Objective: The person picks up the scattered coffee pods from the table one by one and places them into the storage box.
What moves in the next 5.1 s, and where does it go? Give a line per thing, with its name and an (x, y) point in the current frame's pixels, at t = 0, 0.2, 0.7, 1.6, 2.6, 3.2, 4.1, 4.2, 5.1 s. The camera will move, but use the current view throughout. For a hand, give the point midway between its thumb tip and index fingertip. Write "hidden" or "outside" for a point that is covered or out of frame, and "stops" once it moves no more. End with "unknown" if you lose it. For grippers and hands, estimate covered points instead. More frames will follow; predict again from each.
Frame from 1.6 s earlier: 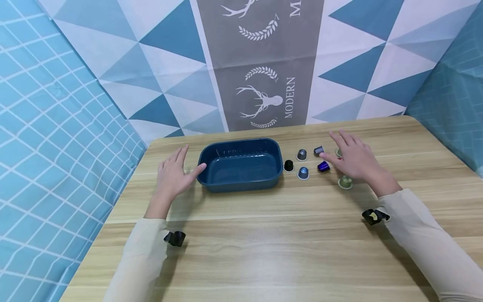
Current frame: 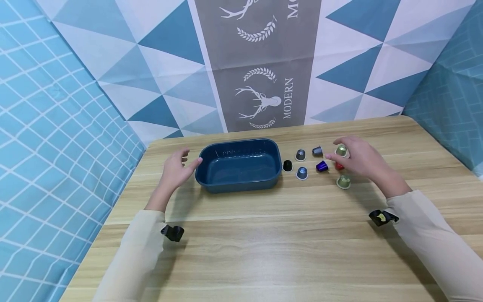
left hand: (188, 154) (189, 154) (191, 155) (193, 157) (194, 161) stops
right hand: (328, 149) (329, 149) (330, 151) (333, 158) (335, 167) (333, 174) (333, 180) stops

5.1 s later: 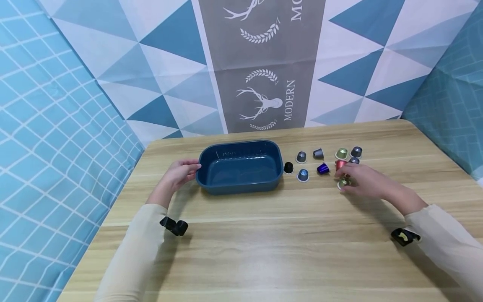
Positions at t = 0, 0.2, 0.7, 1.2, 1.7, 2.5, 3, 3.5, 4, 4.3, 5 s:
green coffee pod: (344, 184) (344, 183) (344, 184) (339, 182) (327, 174) (314, 163) (305, 159) (292, 155) (282, 152) (279, 151) (269, 151)
right hand: (336, 186) (337, 187) (338, 188) (333, 185) (322, 177) (307, 167) (297, 164) (285, 160) (274, 158) (272, 156) (262, 157)

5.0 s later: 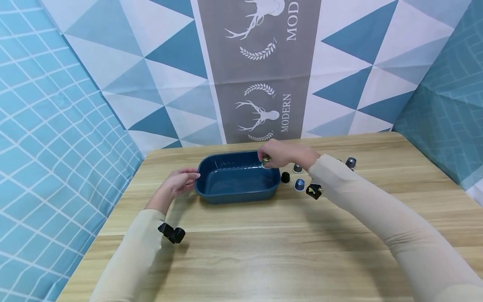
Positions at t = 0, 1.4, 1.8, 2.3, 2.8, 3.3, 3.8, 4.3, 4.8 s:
green coffee pod: (266, 159) (245, 161) (239, 160) (231, 161) (227, 162) (226, 163) (232, 174) stops
right hand: (259, 166) (239, 164) (233, 163) (225, 165) (221, 166) (220, 168) (217, 168) (219, 167) (226, 166)

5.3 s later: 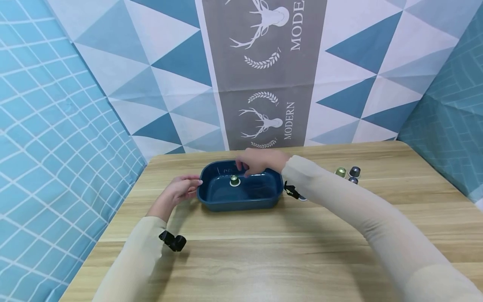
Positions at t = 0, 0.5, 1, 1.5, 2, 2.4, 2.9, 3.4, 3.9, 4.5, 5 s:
right hand: (238, 174) (244, 173) (257, 175) (268, 176) (279, 176) (288, 179) (290, 183) (294, 190) (296, 194) stops

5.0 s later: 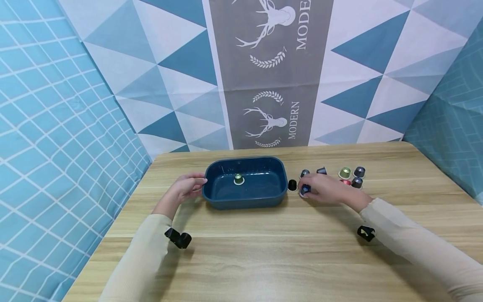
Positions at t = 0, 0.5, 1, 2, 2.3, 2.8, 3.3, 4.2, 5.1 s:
light blue coffee pod: (305, 190) (303, 184) (297, 180) (289, 175) (284, 173) (274, 171) (261, 167) (250, 164) (235, 166)
right hand: (298, 194) (296, 188) (290, 183) (281, 179) (277, 177) (266, 174) (255, 170) (242, 166) (228, 170)

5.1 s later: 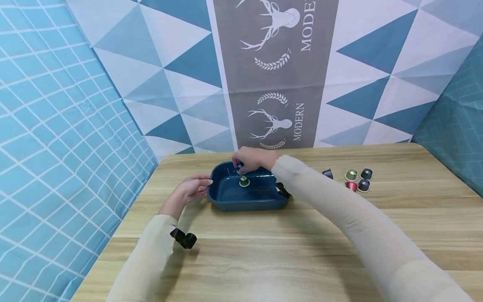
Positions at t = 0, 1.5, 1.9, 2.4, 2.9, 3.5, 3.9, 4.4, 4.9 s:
light blue coffee pod: (240, 168) (228, 176) (228, 182) stops
right hand: (233, 171) (222, 178) (223, 174) (230, 173) (243, 170) (254, 171) (260, 170) (271, 171) (283, 170)

